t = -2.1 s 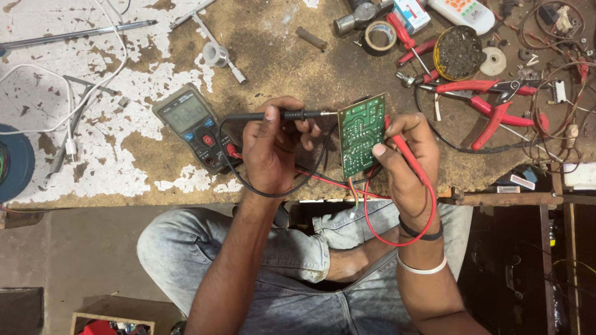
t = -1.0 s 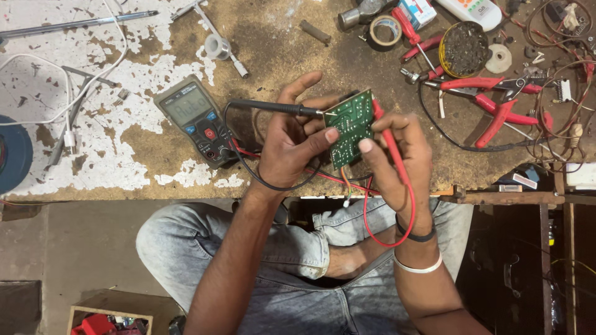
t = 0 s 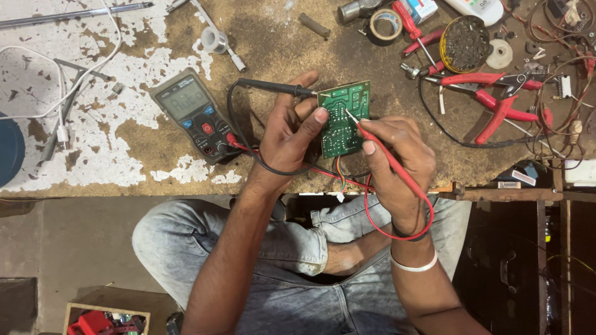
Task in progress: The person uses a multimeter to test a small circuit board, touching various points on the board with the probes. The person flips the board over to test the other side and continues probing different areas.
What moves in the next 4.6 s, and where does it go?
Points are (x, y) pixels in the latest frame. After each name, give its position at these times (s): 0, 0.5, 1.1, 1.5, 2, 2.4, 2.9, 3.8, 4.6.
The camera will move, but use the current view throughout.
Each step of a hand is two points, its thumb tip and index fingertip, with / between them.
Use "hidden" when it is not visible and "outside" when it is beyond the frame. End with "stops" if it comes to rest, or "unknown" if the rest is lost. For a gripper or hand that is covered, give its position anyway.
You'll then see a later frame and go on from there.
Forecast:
black multimeter probe: (279, 88) (276, 86) (275, 87) (273, 86) stops
red multimeter probe: (389, 158) (392, 160) (387, 168) (383, 174) stops
right hand: (362, 139)/(365, 122) (364, 137)/(364, 125) (353, 147)/(352, 137) (351, 151)/(348, 140) stops

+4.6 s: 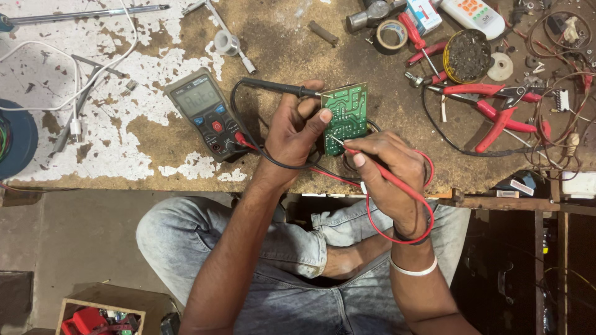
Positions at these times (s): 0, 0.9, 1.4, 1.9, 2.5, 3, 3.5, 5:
red multimeter probe: (386, 173) (385, 172) (388, 170) (390, 168) (400, 160) (402, 165) (407, 177) (403, 171)
right hand: (354, 153)/(351, 143) (353, 153)/(349, 143) (356, 152)/(353, 142) (361, 145)/(360, 138) (378, 139)/(380, 133) (377, 142)/(374, 140) (376, 156)/(371, 155) (378, 149)/(370, 146)

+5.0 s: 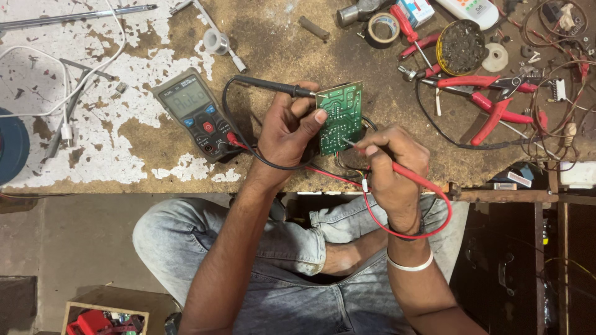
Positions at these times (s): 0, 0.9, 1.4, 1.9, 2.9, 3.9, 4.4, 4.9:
red multimeter probe: (399, 168) (393, 163) (392, 162) (393, 166) (388, 162) (389, 153) (393, 144) (401, 144)
right hand: (373, 146)/(365, 144) (365, 143)/(365, 127) (363, 144)/(365, 127) (359, 148)/(364, 129) (359, 147)/(362, 126) (366, 141)/(380, 129) (373, 136)/(383, 118) (383, 133)/(392, 117)

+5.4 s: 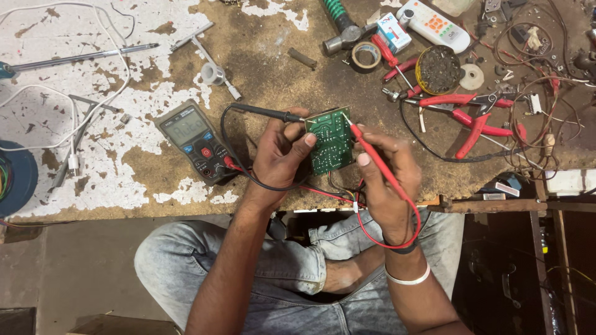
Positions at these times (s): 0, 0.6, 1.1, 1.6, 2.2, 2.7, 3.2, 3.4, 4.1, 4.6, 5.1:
red multimeter probe: (380, 163) (373, 173) (376, 169) (380, 171) (389, 161) (392, 161) (377, 171) (375, 170) (373, 175) (377, 177) (384, 176)
right hand: (363, 153)/(369, 136) (353, 163)/(357, 150) (355, 158)/(358, 147) (361, 157)/(363, 151) (374, 151)/(378, 140) (380, 151)/(382, 141) (359, 160)/(361, 151) (356, 159)/(359, 150) (354, 166)/(353, 159) (358, 166)/(356, 160) (367, 165)/(363, 160)

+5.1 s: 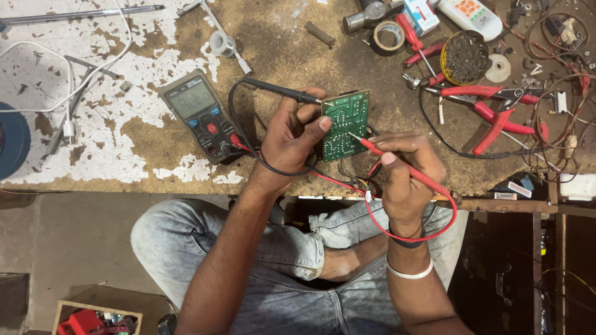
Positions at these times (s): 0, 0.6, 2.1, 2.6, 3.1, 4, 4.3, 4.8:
red multimeter probe: (404, 167) (399, 167) (392, 161) (394, 160) (394, 158) (384, 164) (384, 163) (398, 157)
right hand: (387, 153)/(383, 148) (380, 152)/(380, 149) (377, 149)/(378, 143) (376, 148)/(380, 139) (377, 147)/(382, 132) (360, 160)/(365, 138) (360, 160)/(364, 139) (382, 150)/(382, 130)

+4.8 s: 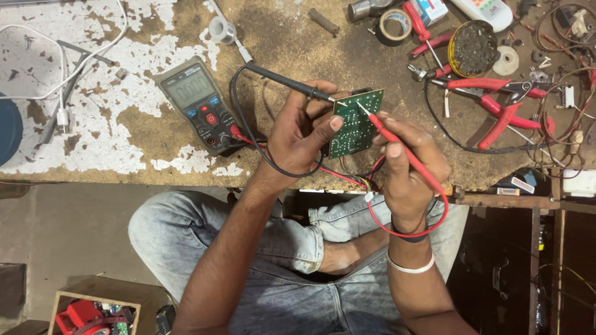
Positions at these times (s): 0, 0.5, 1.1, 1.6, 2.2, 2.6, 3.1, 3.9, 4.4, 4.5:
red multimeter probe: (405, 152) (406, 152) (400, 158) (400, 157) (403, 155) (397, 157) (399, 156) (410, 161) (429, 171) (429, 168)
right hand: (390, 144)/(389, 123) (385, 139)/(390, 122) (376, 141)/(381, 129) (375, 140)/(381, 128) (374, 140)/(380, 128) (372, 141)/(378, 130) (377, 141)/(381, 130) (388, 139)/(390, 132) (424, 143)/(411, 130) (430, 137)/(417, 120)

